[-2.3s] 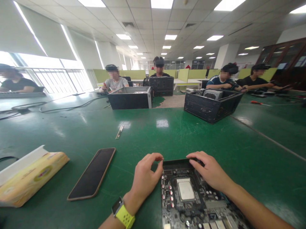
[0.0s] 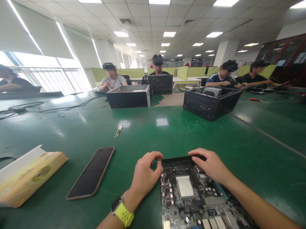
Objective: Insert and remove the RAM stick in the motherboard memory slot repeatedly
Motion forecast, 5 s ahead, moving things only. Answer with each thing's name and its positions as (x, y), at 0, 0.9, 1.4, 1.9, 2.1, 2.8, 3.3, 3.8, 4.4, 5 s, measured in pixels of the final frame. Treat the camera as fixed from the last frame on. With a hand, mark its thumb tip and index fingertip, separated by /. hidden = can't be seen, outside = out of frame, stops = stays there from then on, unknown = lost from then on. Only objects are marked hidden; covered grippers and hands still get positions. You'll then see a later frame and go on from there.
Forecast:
black computer motherboard: (195, 195) (195, 195) (195, 195) (195, 194) (194, 194) (200, 188) (223, 136) (195, 185) stops
dark green RAM stick: (176, 160) (177, 160) (177, 160) (176, 160) (176, 160) (177, 160) (208, 128) (179, 156) stops
left hand: (159, 162)/(163, 159) (159, 163)/(163, 159) (159, 163)/(163, 159) (159, 163)/(164, 159) (159, 162)/(163, 159) (158, 160)/(161, 156) (159, 160)/(161, 156) (163, 166)/(163, 155) (164, 168)/(168, 158) (164, 166)/(166, 159)
right hand: (194, 158)/(188, 156) (194, 158)/(188, 158) (195, 158)/(188, 158) (195, 158)/(188, 156) (194, 159)/(189, 156) (161, 214)/(169, 226) (211, 145)/(211, 148) (195, 157)/(190, 150) (196, 154)/(191, 152) (196, 154)/(190, 153)

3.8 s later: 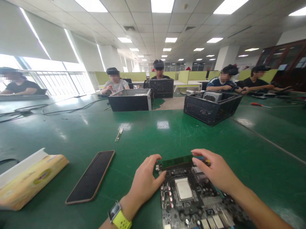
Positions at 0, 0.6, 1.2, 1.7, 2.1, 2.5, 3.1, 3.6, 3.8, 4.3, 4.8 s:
black computer motherboard: (194, 193) (194, 194) (194, 194) (193, 194) (194, 191) (195, 190) (218, 159) (184, 191) (185, 190) (185, 193) (185, 193)
dark green RAM stick: (177, 162) (179, 162) (178, 163) (178, 163) (177, 163) (178, 162) (200, 142) (166, 163) (168, 161) (171, 163) (170, 162)
left hand: (161, 172)/(162, 160) (163, 174)/(167, 164) (163, 172)/(165, 165) (163, 173)/(165, 168) (161, 169)/(164, 167) (161, 167)/(164, 167) (161, 168)/(164, 168) (161, 172)/(160, 161) (160, 170)/(159, 157) (155, 170)/(157, 168) (157, 168)/(158, 168)
right hand: (194, 163)/(189, 156) (195, 160)/(190, 157) (195, 160)/(189, 159) (195, 159)/(191, 157) (161, 227)/(169, 212) outside/(165, 222) (191, 174)/(191, 177) (186, 164)/(182, 153) (188, 167)/(186, 159) (188, 166)/(186, 160) (187, 169)/(181, 164)

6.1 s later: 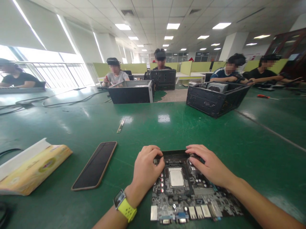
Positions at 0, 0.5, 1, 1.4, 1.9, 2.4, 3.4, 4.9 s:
black computer motherboard: (189, 182) (190, 180) (216, 136) (212, 158) (201, 183) stops
dark green RAM stick: (174, 153) (173, 153) (199, 125) (194, 137) (181, 152) (182, 154) stops
left hand: (160, 158)/(162, 158) (153, 153)/(158, 154) (153, 153)/(157, 154) (157, 156)/(161, 154) (167, 164)/(166, 156) (166, 165)/(171, 156) (166, 166)/(170, 159) (167, 166)/(171, 159)
right hand: (193, 158)/(187, 155) (144, 222)/(147, 201) (205, 151)/(202, 152) (198, 180)/(189, 174) (198, 152)/(194, 146) (199, 151)/(195, 152) stops

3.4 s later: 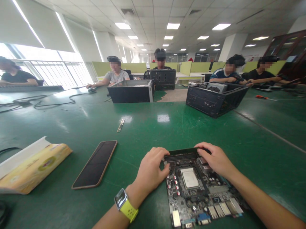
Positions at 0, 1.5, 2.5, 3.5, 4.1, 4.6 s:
black computer motherboard: (200, 183) (200, 183) (202, 181) (230, 136) (201, 178) (199, 178)
dark green RAM stick: (182, 153) (183, 154) (182, 154) (214, 124) (183, 151) (183, 151)
left hand: (167, 164)/(171, 158) (167, 165)/(171, 158) (168, 165)/(172, 158) (165, 156)/(169, 156) (168, 162)/(170, 161) (169, 163)/(172, 155)
right hand: (199, 150)/(195, 150) (199, 152)/(194, 151) (182, 186)/(182, 187) (213, 145)/(212, 147) (200, 150)/(195, 145) (200, 149)/(196, 149)

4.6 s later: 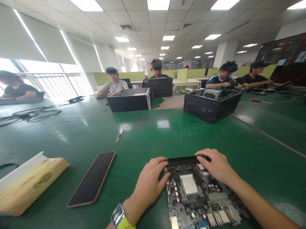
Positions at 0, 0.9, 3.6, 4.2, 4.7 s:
black computer motherboard: (200, 190) (201, 190) (188, 178) (189, 185) (189, 187)
dark green RAM stick: (182, 160) (182, 161) (176, 156) (176, 159) (176, 160)
left hand: (168, 174)/(171, 165) (168, 174)/(171, 167) (160, 165)/(157, 173) (162, 169)/(164, 162) (162, 167)/(163, 163)

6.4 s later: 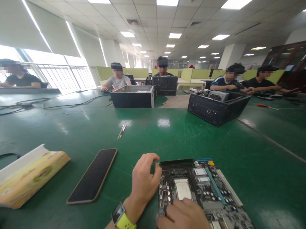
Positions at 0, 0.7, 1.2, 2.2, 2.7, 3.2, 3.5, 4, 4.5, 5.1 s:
black computer motherboard: (200, 191) (206, 185) (201, 196) (200, 196) (200, 197) (217, 159) (224, 144) (198, 192) stops
dark green RAM stick: (182, 159) (186, 155) (182, 162) (181, 163) (182, 164) (199, 142) (207, 132) (180, 158) (182, 160) (183, 158)
left hand: (155, 164)/(159, 163) (164, 170)/(166, 165) (166, 176)/(168, 170) (166, 175)/(168, 171) (167, 174)/(170, 172) (162, 168)/(166, 168) (163, 168)/(167, 168) (169, 178)/(173, 167) (171, 181)/(173, 166) (171, 181)/(173, 161)

